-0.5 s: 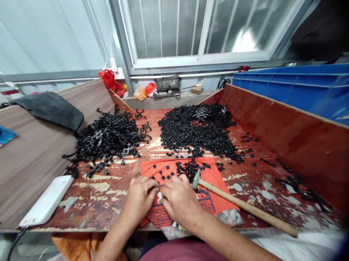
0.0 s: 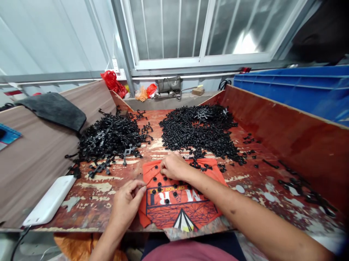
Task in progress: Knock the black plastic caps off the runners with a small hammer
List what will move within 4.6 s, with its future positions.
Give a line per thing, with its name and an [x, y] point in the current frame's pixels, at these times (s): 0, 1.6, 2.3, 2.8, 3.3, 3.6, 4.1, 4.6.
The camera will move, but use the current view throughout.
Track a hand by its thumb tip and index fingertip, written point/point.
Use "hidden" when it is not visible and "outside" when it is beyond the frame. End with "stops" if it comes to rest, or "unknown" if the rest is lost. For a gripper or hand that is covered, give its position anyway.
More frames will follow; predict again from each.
left hand: [144, 186]/[146, 187] [185, 180]/[181, 184] [152, 169]/[152, 166] [137, 182]/[136, 178] [171, 184]/[173, 185] [182, 182]/[181, 186] [162, 164]/[163, 166] [145, 196]/[146, 199]
right hand: [159, 169]/[159, 162] [189, 185]/[192, 189] [165, 199]/[165, 202] [155, 178]/[156, 177] [185, 183]/[185, 186] [201, 191]/[198, 196] [196, 216]/[191, 226] [168, 193]/[162, 187]

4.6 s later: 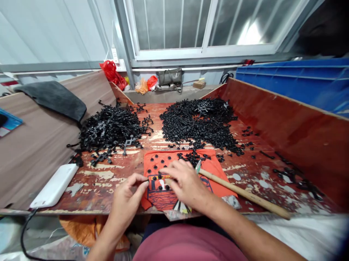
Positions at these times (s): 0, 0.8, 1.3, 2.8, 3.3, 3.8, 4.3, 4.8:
left hand: [147, 182]/[148, 184] [150, 180]/[149, 184] [146, 179]/[145, 178] [167, 167]/[165, 168] [175, 158]/[175, 160] [179, 161]/[179, 163] [176, 150]/[174, 152] [182, 164]/[181, 168]
right hand: [168, 179]/[162, 174] [169, 175]/[168, 174] [180, 164]/[180, 158] [188, 170]/[189, 175] [184, 179]/[185, 183] [186, 168]/[186, 171] [188, 169]/[184, 171] [185, 164]/[187, 161]

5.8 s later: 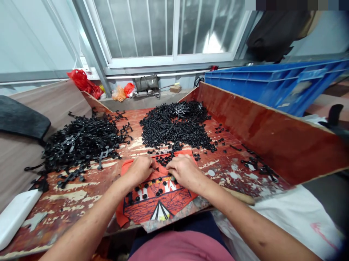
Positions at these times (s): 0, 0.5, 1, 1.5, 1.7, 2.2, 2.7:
left hand: [151, 169]/[155, 171] [149, 169]/[153, 172] [154, 158]/[157, 160] [154, 160]/[154, 164] [151, 158]/[153, 161] [139, 165]/[142, 167] [138, 173]/[139, 173]
right hand: [170, 169]/[168, 172] [160, 169]/[159, 163] [166, 162]/[165, 155] [158, 160]/[158, 153] [156, 166]/[156, 159] [164, 169]/[164, 173] [154, 179]/[153, 179]

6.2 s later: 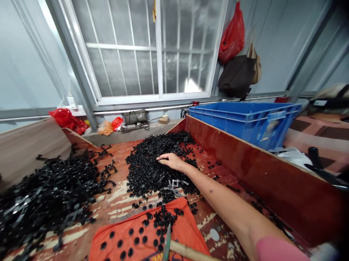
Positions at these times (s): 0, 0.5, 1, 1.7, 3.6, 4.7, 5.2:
small hammer with green head and wooden handle: [191, 253] [191, 253] [191, 253] [191, 253] outside outside outside
black plastic runner with caps: hidden [178, 156] outside outside outside outside outside

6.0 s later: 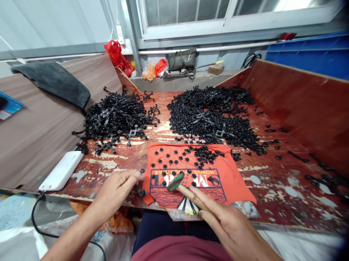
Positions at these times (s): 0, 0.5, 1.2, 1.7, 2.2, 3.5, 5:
small hammer with green head and wooden handle: [196, 201] [198, 203] [195, 202] [185, 179] [175, 183] [172, 173] [190, 177]
black plastic runner with caps: [140, 183] [149, 185] [149, 186] [149, 186] [148, 188] [156, 187] [147, 165]
left hand: [140, 176]/[140, 187] [150, 176]/[140, 190] [150, 177]/[141, 190] [149, 176]/[144, 189] [152, 179]/[147, 190] [166, 200]/[169, 187] [153, 162]/[143, 169]
right hand: [207, 208]/[188, 184] [208, 210]/[188, 186] [207, 211]/[184, 189] [193, 186]/[177, 166] [183, 187]/[169, 170] [175, 194]/[171, 190] [194, 182]/[181, 164]

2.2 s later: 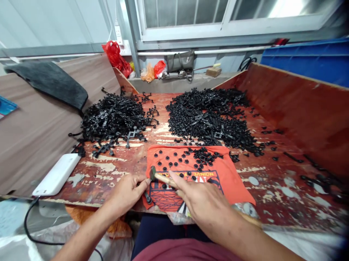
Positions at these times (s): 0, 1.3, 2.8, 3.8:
small hammer with green head and wooden handle: [176, 184] [173, 175] [191, 178] [178, 165]
black plastic runner with caps: [148, 190] [157, 189] [147, 166] [148, 167]
left hand: [152, 180]/[147, 192] [168, 202]/[170, 189] [153, 163]/[142, 170] [152, 164]/[144, 170]
right hand: [184, 188]/[170, 172] [177, 196]/[172, 193] [195, 184]/[182, 165] [183, 174]/[171, 155]

